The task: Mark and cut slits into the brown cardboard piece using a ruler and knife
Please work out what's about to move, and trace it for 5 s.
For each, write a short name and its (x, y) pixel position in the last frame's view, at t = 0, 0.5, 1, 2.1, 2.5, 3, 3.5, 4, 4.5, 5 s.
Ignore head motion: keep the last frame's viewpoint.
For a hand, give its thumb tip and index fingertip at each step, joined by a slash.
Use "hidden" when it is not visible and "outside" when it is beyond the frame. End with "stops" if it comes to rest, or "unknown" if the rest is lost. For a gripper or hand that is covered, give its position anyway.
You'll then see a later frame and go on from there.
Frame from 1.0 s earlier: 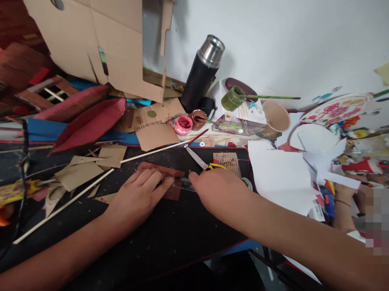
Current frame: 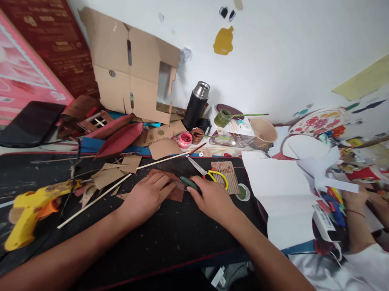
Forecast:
reddish-brown cardboard piece: (167, 184) (167, 186) (168, 187) (164, 178) (159, 184) (162, 191) (168, 200) stops
clear plastic ruler: (176, 184) (175, 183) (176, 182) (198, 169) (200, 171) (200, 173) (199, 172) (192, 173) (178, 182) (174, 185)
dark green utility knife: (191, 184) (189, 186) (193, 182) (213, 171) (215, 172) (215, 175) (214, 175) (208, 173) (194, 184) (192, 184)
left hand: (166, 189)/(177, 186) (167, 188)/(176, 185) (164, 184)/(174, 173) (164, 192)/(162, 166) (160, 197)/(154, 172) (167, 207)/(158, 179) (157, 220)/(167, 200) (163, 207)/(166, 186) (167, 181)/(166, 174) (158, 176)/(157, 173)
right hand: (190, 189)/(190, 184) (188, 191)/(191, 186) (188, 191)/(192, 188) (201, 178)/(204, 178) (203, 180)/(206, 181) (203, 182)/(206, 183) (202, 181)/(205, 183) (197, 182)/(201, 182) (187, 192)/(189, 191) (186, 192)/(187, 192)

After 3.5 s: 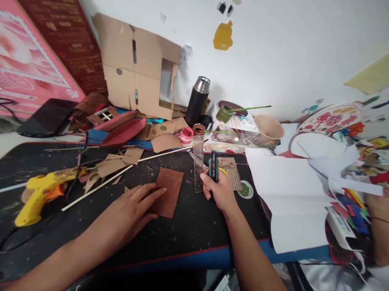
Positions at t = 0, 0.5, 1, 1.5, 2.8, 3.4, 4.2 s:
reddish-brown cardboard piece: (167, 192) (166, 187) (165, 187) (165, 187) (166, 186) (168, 185) (169, 182)
clear plastic ruler: (199, 164) (191, 165) (176, 173) (173, 176) stops
dark green utility knife: (214, 167) (207, 166) (193, 176) (191, 177) (200, 177) (200, 178) (203, 180)
left hand: (154, 210)/(166, 191) (159, 194)/(164, 174) (164, 168)/(164, 164) (156, 164)/(156, 163) (164, 185)/(166, 172) (161, 188)/(168, 178) (157, 187)/(168, 178)
right hand: (201, 173)/(205, 176) (195, 174)/(200, 175) (186, 184)/(188, 184) (185, 184)/(187, 185) (195, 184)/(198, 175) (195, 185)/(198, 178) (196, 184)/(199, 178)

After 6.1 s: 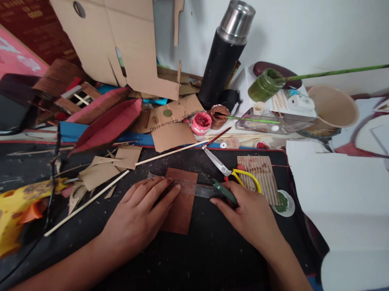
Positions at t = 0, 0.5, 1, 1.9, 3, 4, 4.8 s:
dark green utility knife: (225, 192) (225, 192) (225, 191) (224, 192) (224, 191) (215, 193) (195, 184)
right hand: (215, 195)/(217, 190) (216, 195)/(218, 190) (215, 196)/(219, 190) (215, 197)/(218, 190) (215, 197)/(218, 190) (215, 201)/(208, 194) (201, 191)/(205, 190)

